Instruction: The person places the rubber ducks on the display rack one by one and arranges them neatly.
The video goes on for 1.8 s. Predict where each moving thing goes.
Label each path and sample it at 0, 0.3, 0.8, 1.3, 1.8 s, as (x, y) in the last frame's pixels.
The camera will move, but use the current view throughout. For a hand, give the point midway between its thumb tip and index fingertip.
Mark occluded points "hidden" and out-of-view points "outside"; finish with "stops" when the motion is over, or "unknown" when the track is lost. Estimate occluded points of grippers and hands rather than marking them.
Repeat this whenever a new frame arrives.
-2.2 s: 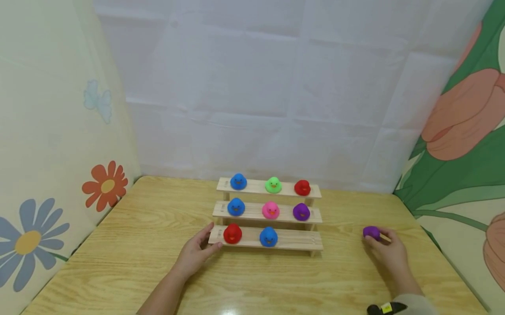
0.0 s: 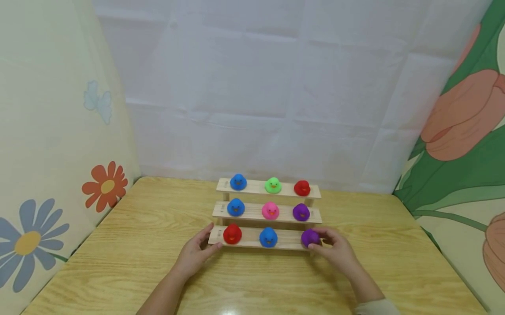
right hand: (293, 235) (287, 236) (283, 237) (282, 237) unknown

